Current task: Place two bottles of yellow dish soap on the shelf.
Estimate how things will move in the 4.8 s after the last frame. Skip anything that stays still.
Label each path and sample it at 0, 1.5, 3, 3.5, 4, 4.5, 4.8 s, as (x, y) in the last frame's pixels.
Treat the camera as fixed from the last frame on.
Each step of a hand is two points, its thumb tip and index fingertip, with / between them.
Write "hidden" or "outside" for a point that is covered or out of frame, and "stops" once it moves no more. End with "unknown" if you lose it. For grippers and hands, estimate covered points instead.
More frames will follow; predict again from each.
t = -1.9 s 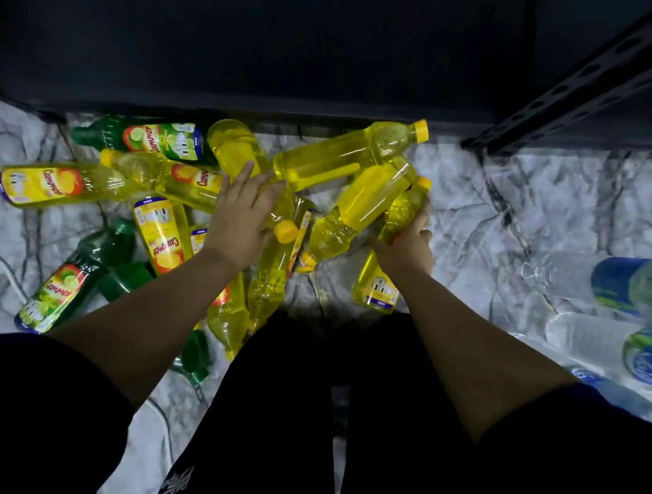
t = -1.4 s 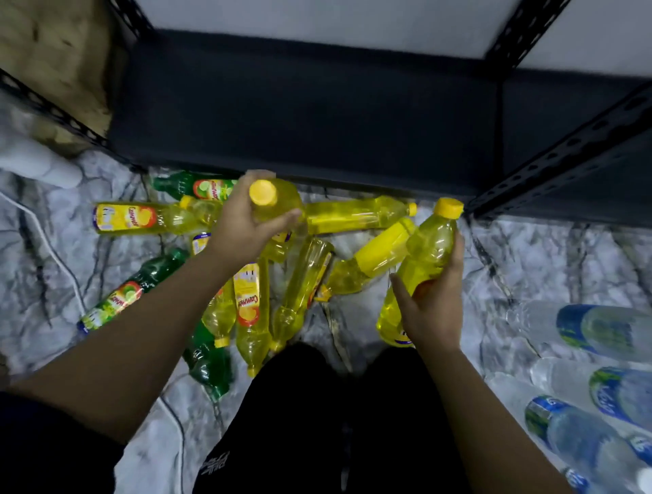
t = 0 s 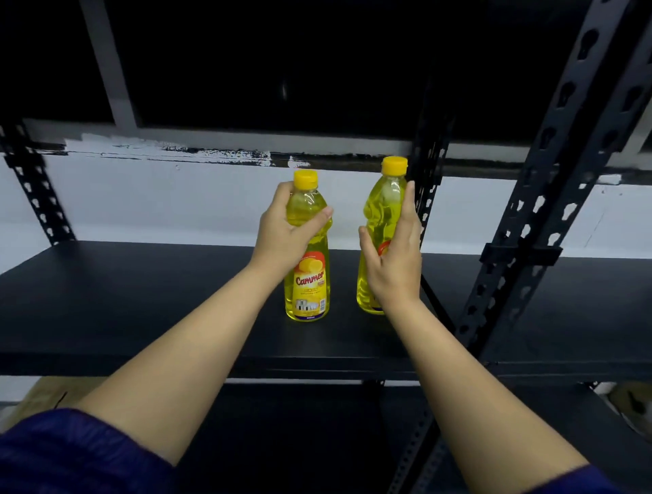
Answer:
yellow dish soap bottle: (307, 250) (339, 202) (343, 202) (343, 202) hidden hidden hidden
yellow dish soap bottle: (383, 239) (386, 209) (383, 203) (383, 203) hidden hidden hidden
left hand: (328, 207)/(313, 190) (357, 212)/(324, 187) (332, 272)/(307, 247) outside/(245, 444) outside outside outside
right hand: (368, 224)/(413, 185) (366, 226)/(401, 209) (351, 277)/(373, 245) outside/(340, 436) outside outside outside

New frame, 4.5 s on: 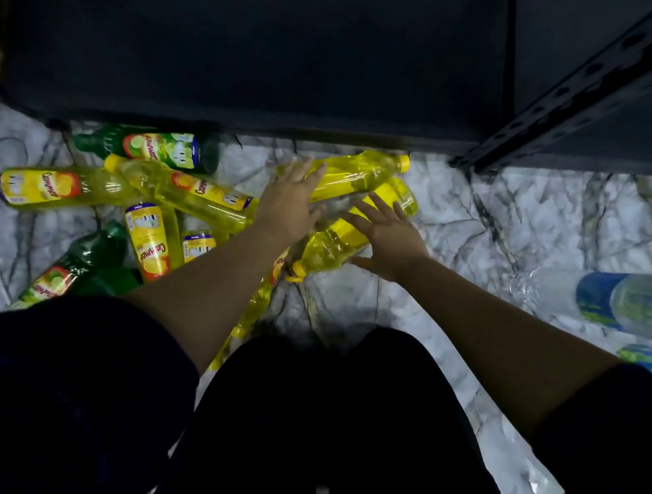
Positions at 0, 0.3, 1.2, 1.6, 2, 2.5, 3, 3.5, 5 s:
yellow dish soap bottle: (346, 174) (339, 173) (330, 177) (330, 177) (344, 175) (361, 196) (363, 175) (369, 186) hidden
yellow dish soap bottle: (351, 230) (355, 232) (376, 238) (387, 225) (397, 230) (406, 254) (417, 262) (435, 263) hidden
left hand: (323, 205)/(322, 159) (314, 201)/(320, 158) (392, 219)/(387, 200) (412, 202)/(407, 191) (347, 201)/(337, 155) (350, 213)/(360, 177) (369, 192)/(361, 153) (384, 211)/(391, 155) unknown
right hand: (348, 259)/(342, 210) (351, 255)/(338, 221) (360, 251)/(382, 210) (371, 247)/(401, 210) (395, 247)/(417, 212) (434, 217)/(428, 224) (429, 229)/(454, 210) (414, 256)/(483, 225) unknown

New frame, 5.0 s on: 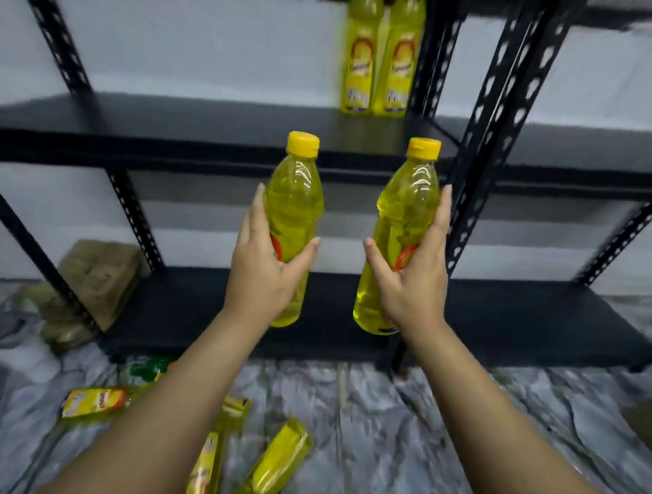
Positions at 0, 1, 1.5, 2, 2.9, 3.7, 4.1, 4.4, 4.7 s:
yellow dish soap bottle: (290, 232) (360, 34) (368, 31) (370, 45) hidden hidden hidden hidden hidden
yellow dish soap bottle: (397, 239) (416, 29) (409, 27) (409, 36) hidden hidden hidden hidden hidden
yellow dish soap bottle: (206, 460) (206, 460) (206, 460) (206, 460) (206, 460) (206, 460) (223, 462) (249, 452) (268, 432)
yellow dish soap bottle: (277, 460) (277, 460) (277, 460) (277, 460) (277, 460) (277, 460) (293, 450) (340, 444) (353, 455)
left hand: (315, 236)/(261, 185) (380, 39)/(334, 3) (376, 38)/(343, 17) (380, 77)/(350, 56) (300, 252)/(264, 219) outside/(200, 462) (237, 489)/(218, 454) (259, 482)/(254, 440) (273, 457)/(284, 417)
right hand: (372, 238)/(450, 192) (396, 40)/outside (388, 49)/(435, 22) (397, 81)/(431, 43) (337, 259)/(343, 213) outside/(249, 456) (300, 472)/(282, 443) (341, 464)/(330, 434) (358, 466)/(345, 445)

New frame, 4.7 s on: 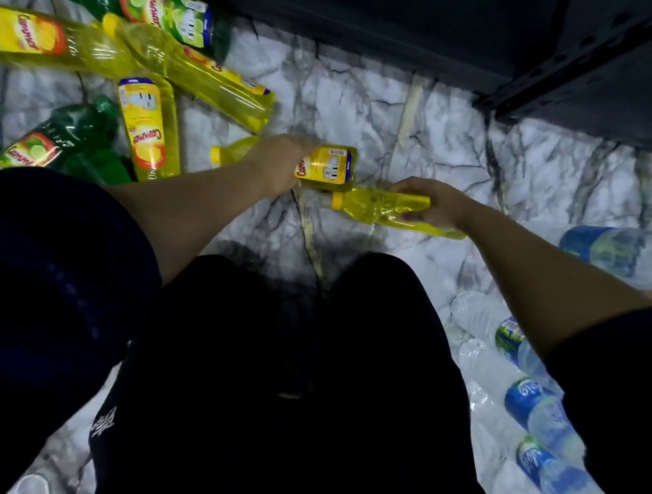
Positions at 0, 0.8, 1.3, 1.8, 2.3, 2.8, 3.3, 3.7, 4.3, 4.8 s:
yellow dish soap bottle: (288, 163) (325, 163) (336, 177) (328, 181) (311, 191) (302, 156) hidden hidden hidden hidden
yellow dish soap bottle: (399, 211) (435, 206) (428, 193) (408, 187) (399, 180) (421, 141) hidden hidden hidden hidden
left hand: (295, 184)/(315, 137) (328, 188)/(346, 138) (316, 194)/(360, 174) (339, 158)/(272, 160) (322, 192)/(284, 147) (317, 149)/(272, 103) unknown
right hand: (400, 220)/(390, 193) (414, 223)/(426, 183) (407, 187)/(446, 178) (388, 178)/(434, 144) (382, 179)/(423, 133) (393, 135)/(467, 93) unknown

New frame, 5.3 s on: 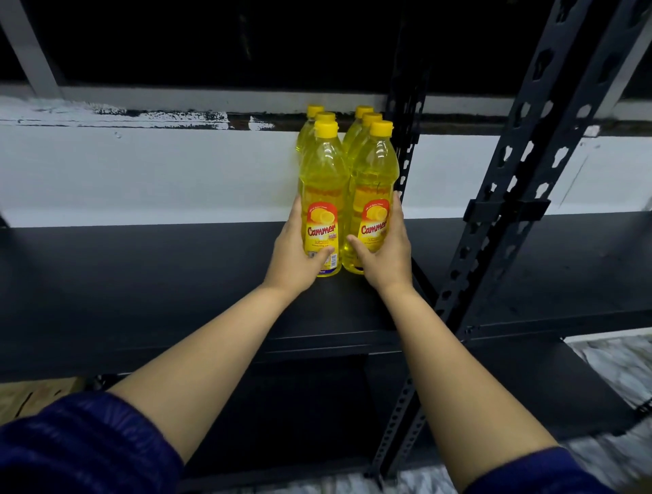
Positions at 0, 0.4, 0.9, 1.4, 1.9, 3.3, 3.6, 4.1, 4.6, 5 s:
left hand: (334, 246)/(304, 192) (334, 249)/(300, 201) (238, 422)/(198, 351) outside outside outside outside outside outside outside
right hand: (351, 236)/(397, 193) (348, 244)/(398, 200) (277, 411)/(293, 338) outside outside outside outside outside outside outside

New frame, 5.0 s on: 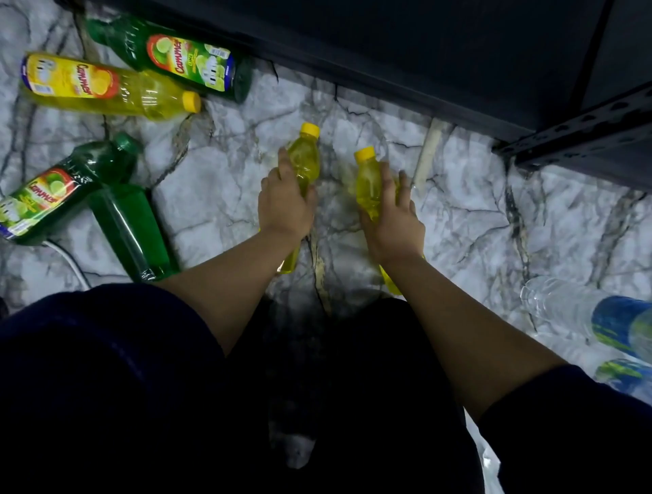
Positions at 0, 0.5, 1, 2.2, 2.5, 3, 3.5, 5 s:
yellow dish soap bottle: (295, 199) (194, 69) hidden hidden hidden hidden hidden hidden
yellow dish soap bottle: (379, 221) (564, 41) hidden hidden hidden hidden hidden hidden
left hand: (312, 183)/(278, 149) (259, 77)/outside unknown
right hand: (360, 207)/(386, 161) outside unknown

